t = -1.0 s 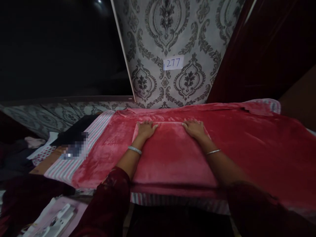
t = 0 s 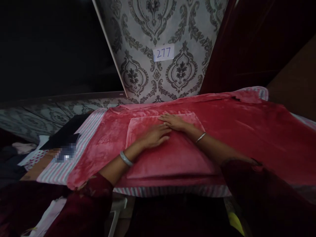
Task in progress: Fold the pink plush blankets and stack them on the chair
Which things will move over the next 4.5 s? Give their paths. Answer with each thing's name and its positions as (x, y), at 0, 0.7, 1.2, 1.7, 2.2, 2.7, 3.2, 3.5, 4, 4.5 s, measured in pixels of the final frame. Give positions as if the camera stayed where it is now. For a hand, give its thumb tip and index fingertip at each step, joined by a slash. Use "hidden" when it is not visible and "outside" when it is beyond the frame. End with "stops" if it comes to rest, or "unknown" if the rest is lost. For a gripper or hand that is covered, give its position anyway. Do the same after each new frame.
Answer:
left hand: (169, 138)/(173, 131) (162, 154)/(171, 148) (147, 127)/(151, 122) (155, 125)/(156, 119) (193, 123)/(196, 119) (195, 123)/(197, 118) (172, 129)/(174, 121) (172, 129)/(175, 121) unknown
right hand: (164, 123)/(159, 118) (162, 124)/(157, 119) (143, 146)/(138, 137) (173, 171)/(161, 158) (182, 159)/(173, 145) (190, 170)/(177, 159) (169, 170)/(159, 156) (177, 198)/(163, 181) (218, 138)/(216, 130) (207, 136)/(201, 134)

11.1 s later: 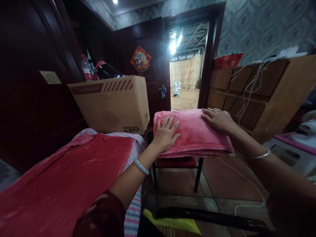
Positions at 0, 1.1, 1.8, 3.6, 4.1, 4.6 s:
long unfolded pink plush blanket: (57, 191) (57, 191) (57, 191) (12, 236) outside outside
left hand: (178, 134)/(179, 122) outside/(52, 222) outside (66, 207)/(66, 198) (65, 207)/(66, 198) (113, 218)/(109, 213)
right hand: (200, 115)/(200, 111) (139, 181)/(130, 169) (99, 188)/(94, 186) (113, 150)/(114, 149) (120, 136)/(122, 136) (126, 136)/(127, 136)

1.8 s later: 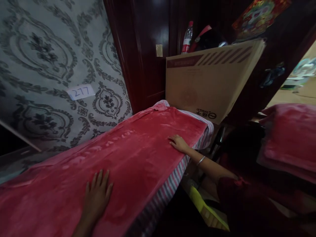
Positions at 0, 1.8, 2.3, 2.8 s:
long unfolded pink plush blanket: (114, 171) (140, 134) (141, 131) (144, 134)
left hand: (109, 184)/(108, 172) (151, 140)/(150, 135) (151, 140)/(150, 135) (179, 168)/(176, 162)
right hand: (170, 142)/(167, 139) (182, 121)/(182, 120) (193, 111)/(193, 112) (197, 114)/(198, 114)

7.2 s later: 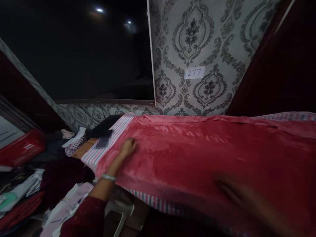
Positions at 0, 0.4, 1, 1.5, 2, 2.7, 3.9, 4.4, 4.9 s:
long unfolded pink plush blanket: (215, 161) (215, 161) (199, 137) (198, 133) (204, 136) (204, 136) (204, 138) (200, 141) (206, 145)
left hand: (135, 143)/(136, 142) (147, 122)/(146, 121) (144, 110)/(144, 108) (144, 113)/(140, 110) (176, 124)/(176, 118) (192, 123)/(192, 118) (193, 120)/(192, 117) (190, 122)/(191, 118) (189, 124)/(188, 120)
right hand: (223, 184)/(215, 179) (192, 143)/(188, 145) (192, 138)/(189, 140) (193, 139)/(189, 140) (191, 139)/(187, 139) (197, 131)/(193, 129) outside outside unknown

